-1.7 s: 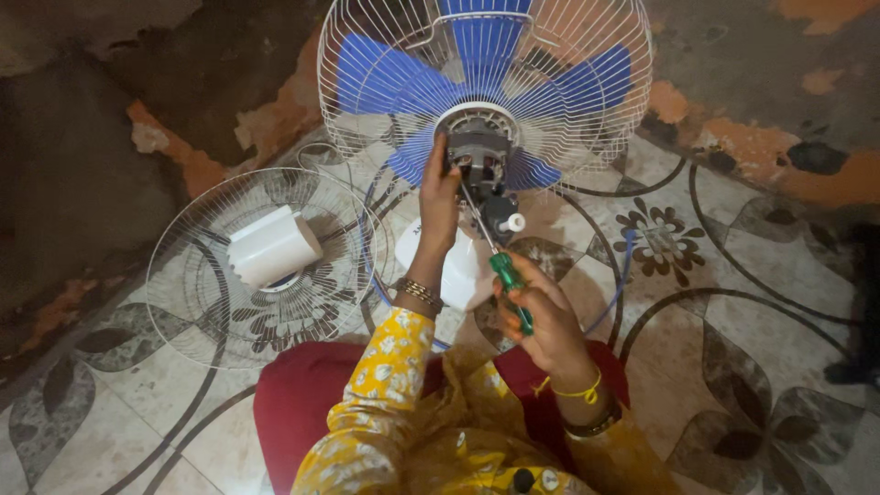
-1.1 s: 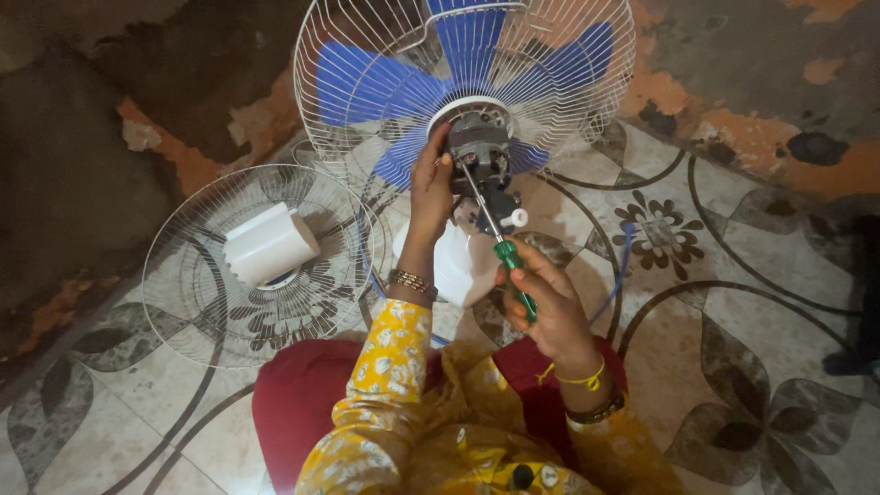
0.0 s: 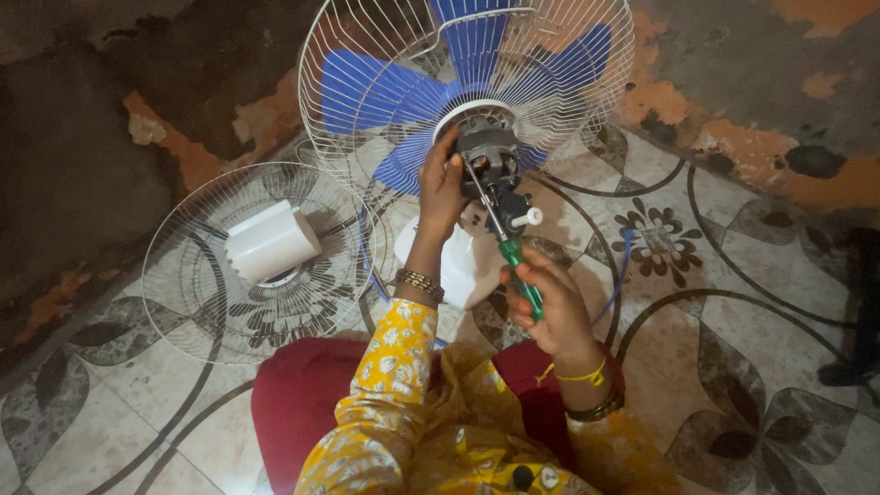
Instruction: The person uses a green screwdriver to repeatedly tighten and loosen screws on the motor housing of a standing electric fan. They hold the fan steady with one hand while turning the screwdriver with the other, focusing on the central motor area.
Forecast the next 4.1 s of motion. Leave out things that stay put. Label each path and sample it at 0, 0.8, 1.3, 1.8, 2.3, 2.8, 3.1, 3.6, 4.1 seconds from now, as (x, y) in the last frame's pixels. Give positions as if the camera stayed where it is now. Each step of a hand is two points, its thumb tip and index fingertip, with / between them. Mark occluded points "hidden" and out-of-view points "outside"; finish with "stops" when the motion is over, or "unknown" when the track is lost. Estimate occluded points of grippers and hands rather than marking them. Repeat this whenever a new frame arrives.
green-handled screwdriver: (507, 245) (530, 243) (528, 245) (526, 235) (522, 229) (533, 241) (601, 238) (550, 233) (544, 228)
left hand: (460, 155)/(458, 130) (470, 156)/(462, 132) (472, 156)/(466, 133) (470, 152)/(465, 132) (475, 152)/(468, 134) (470, 154)/(460, 132) (454, 183)/(445, 170) (490, 219)/(489, 215) (509, 218)/(486, 202)
right hand: (527, 266)/(510, 248) (527, 262)/(532, 241) (547, 247)/(521, 252) (532, 232)/(505, 235) (534, 261)/(532, 224) (523, 260)/(528, 221) (584, 251)/(589, 227) (540, 241)/(546, 218) (535, 242)/(541, 217)

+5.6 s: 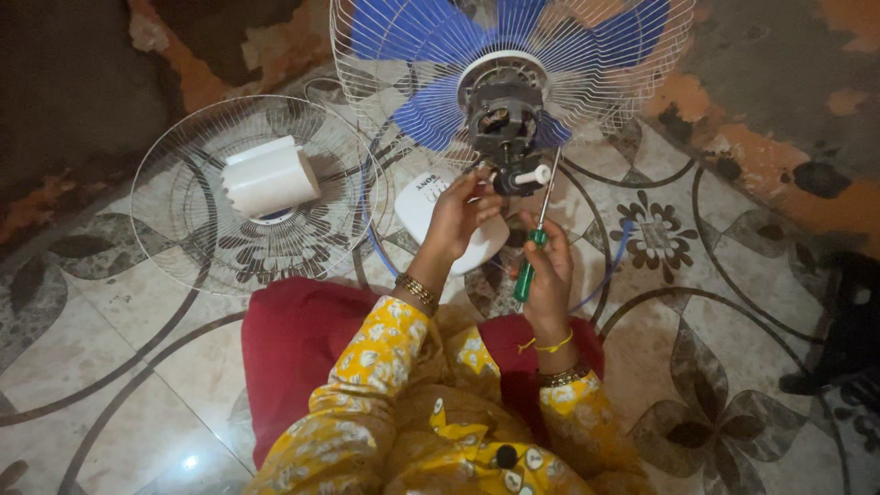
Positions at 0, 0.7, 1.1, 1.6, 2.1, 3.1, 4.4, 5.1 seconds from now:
green-handled screwdriver: (539, 230) (552, 264) (545, 213) (558, 199) (553, 199) (563, 190) (520, 260) (540, 203)
electric fan with blue blades: (502, 99) (513, 95) (511, 105) (507, 105) (504, 103) (509, 103) (486, 86) (486, 86)
left hand: (472, 179)/(486, 172) (462, 195)/(467, 184) (479, 186)/(478, 147) (472, 193)/(478, 147) (485, 211)/(483, 145) (497, 215)/(493, 151) (481, 214)/(477, 198) (530, 203)/(543, 196)
right hand: (528, 243)/(537, 220) (543, 245)/(555, 246) (501, 205)/(546, 182) (521, 194)/(549, 183) (526, 194)/(551, 172) (524, 176)/(558, 171) (527, 236)/(523, 238) (537, 240)/(558, 203)

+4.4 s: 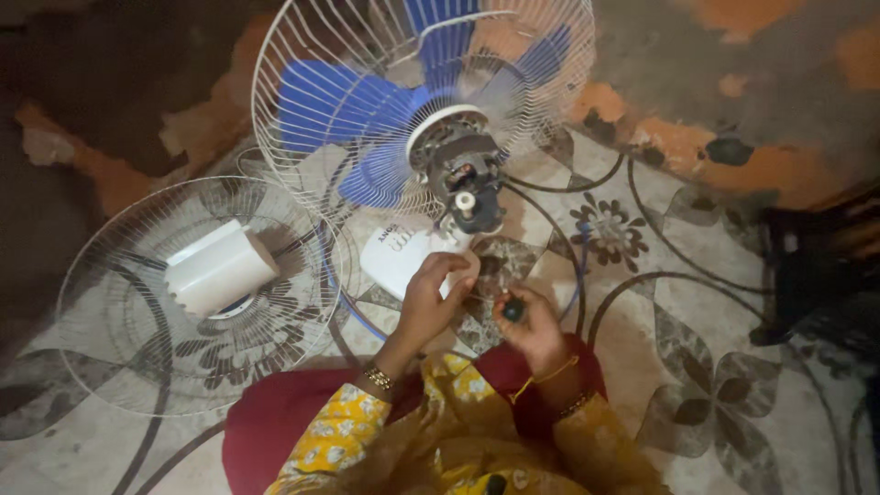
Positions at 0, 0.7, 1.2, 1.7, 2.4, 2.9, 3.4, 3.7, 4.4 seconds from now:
green-handled screwdriver: (512, 308) (527, 262) (530, 265) (535, 267) (536, 256) (563, 242) (572, 255) (559, 260) (562, 266)
left hand: (471, 279)/(465, 264) (518, 263)/(528, 252) (528, 267)/(539, 255) (526, 265)/(535, 259) (536, 261)/(529, 247) (519, 231)/(507, 204) (503, 209)/(509, 159) (492, 226)/(488, 161) (492, 239)/(468, 150)
right hand: (514, 283)/(511, 285) (532, 299)/(546, 261) (534, 303)/(545, 265) (532, 315)/(557, 272) (558, 320)/(566, 292) (599, 299)/(595, 279) (591, 300)/(605, 285) (583, 301)/(593, 289) (577, 302)/(607, 289)

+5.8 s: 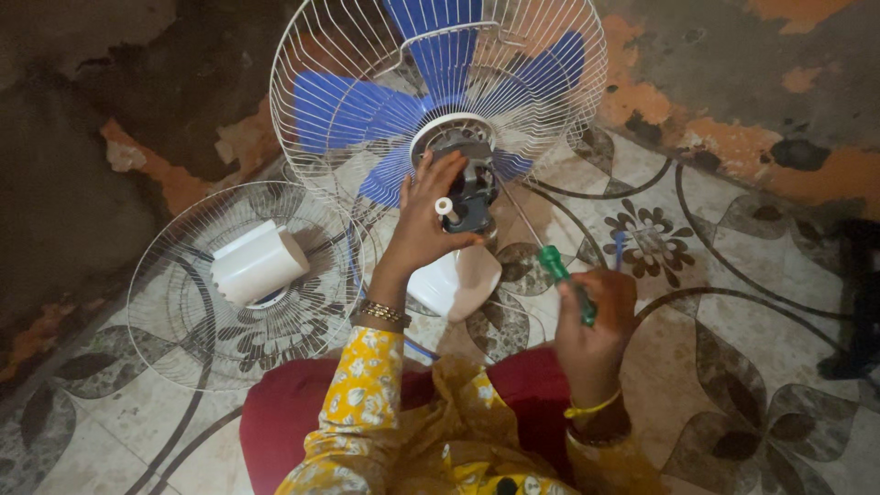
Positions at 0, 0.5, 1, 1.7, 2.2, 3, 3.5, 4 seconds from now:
green-handled screwdriver: (545, 252) (539, 256) (533, 259) (508, 264) (496, 267) (509, 270) (580, 281) (666, 193)
electric fan with blue blades: (455, 153) (455, 151) (453, 153) (523, 78) stops
left hand: (482, 248)/(464, 161) (483, 247)/(465, 161) (481, 248)/(462, 161) (483, 277)/(482, 262) (496, 271)/(500, 272) (511, 298)/(517, 304) (555, 392)/(557, 340) (587, 384)/(597, 359)
right hand: (558, 280)/(569, 278) (554, 285)/(560, 276) (546, 284)/(548, 270) (530, 286)/(523, 276) (499, 324)/(522, 284) (513, 326)/(526, 307) (582, 327)/(619, 311) (666, 223)/(707, 205)

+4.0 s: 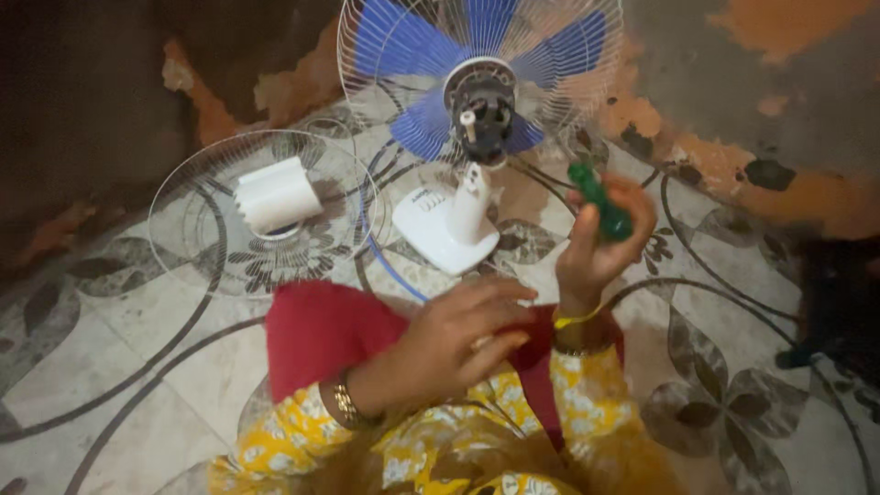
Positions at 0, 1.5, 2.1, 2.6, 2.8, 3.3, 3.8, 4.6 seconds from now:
green-handled screwdriver: (587, 186) (523, 203) (487, 218) (490, 222) (490, 223) (492, 224) (489, 221) (494, 214)
left hand: (518, 340)/(525, 316) (518, 240)/(535, 202) (496, 277)/(500, 224) (502, 281)/(504, 223) (505, 282)/(505, 221) (489, 274)/(505, 222) (487, 270)/(504, 221) (504, 264)/(509, 239)
right hand: (589, 210)/(622, 194) (526, 264)/(553, 260) (485, 292)/(505, 269) (496, 307)/(504, 282) (495, 307)/(502, 282) (497, 301)/(506, 278) (495, 298)/(504, 273) (482, 288)/(514, 260)

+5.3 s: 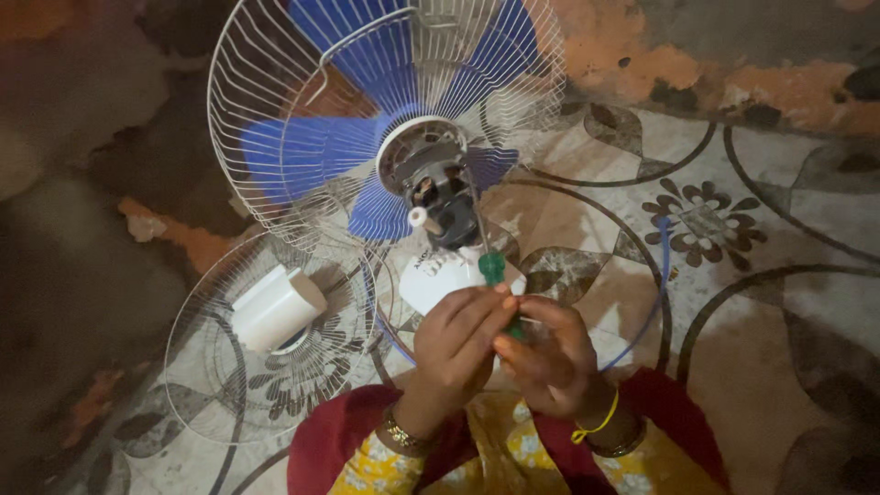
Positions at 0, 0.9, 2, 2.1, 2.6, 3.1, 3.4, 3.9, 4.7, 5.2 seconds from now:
green-handled screwdriver: (491, 264) (497, 256) (497, 260) (498, 260) (504, 258) (513, 257) (511, 260) (513, 268) (533, 273) (531, 264)
left hand: (501, 329)/(506, 296) (499, 326)/(511, 292) (506, 333)/(514, 297) (507, 331)/(516, 298) (505, 315)/(496, 279) (502, 298)/(492, 243) (499, 299)/(492, 246) (499, 299)/(491, 253) (495, 300)/(488, 263) (494, 301)/(489, 263)
right hand: (502, 360)/(505, 340) (503, 346)/(523, 326) (506, 349)/(527, 330) (505, 348)/(524, 331) (506, 347)/(541, 320) (517, 338)/(535, 303) (508, 326)/(545, 299) (519, 314)/(537, 300) (539, 321)/(565, 312) (536, 307)/(562, 299)

